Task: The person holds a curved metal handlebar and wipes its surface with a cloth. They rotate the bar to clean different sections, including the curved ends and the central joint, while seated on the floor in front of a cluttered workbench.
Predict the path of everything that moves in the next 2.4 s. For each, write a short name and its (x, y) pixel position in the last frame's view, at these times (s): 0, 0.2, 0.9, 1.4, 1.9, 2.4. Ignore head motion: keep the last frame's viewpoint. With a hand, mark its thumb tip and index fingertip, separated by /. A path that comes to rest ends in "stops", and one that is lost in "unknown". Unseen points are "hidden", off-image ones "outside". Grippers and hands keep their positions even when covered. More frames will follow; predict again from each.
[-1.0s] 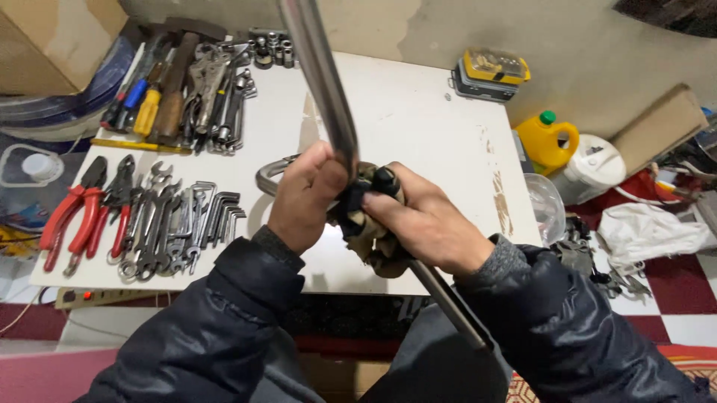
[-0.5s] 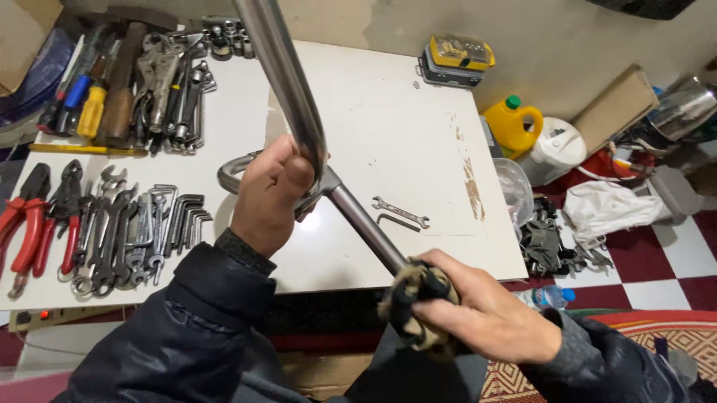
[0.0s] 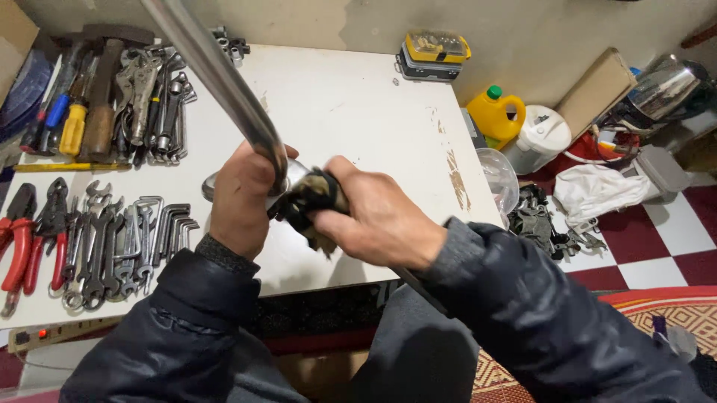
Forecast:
curved metal handlebar with stem: (287, 174) (285, 175) (291, 169) (267, 117) (276, 142) (284, 148)
tan and black cloth: (311, 204) (362, 250) (374, 233) (412, 118) (353, 163) (319, 161)
left hand: (261, 163)/(292, 160) (251, 156)/(284, 161) (252, 156)/(287, 158) (185, 74)/(285, 94) (199, 101)/(301, 114) (234, 106)/(332, 121)
right hand: (324, 220)/(327, 199) (371, 278)/(363, 230) (384, 254)/(377, 220) (401, 156)/(387, 158) (377, 127)/(349, 160) (293, 141)/(299, 124)

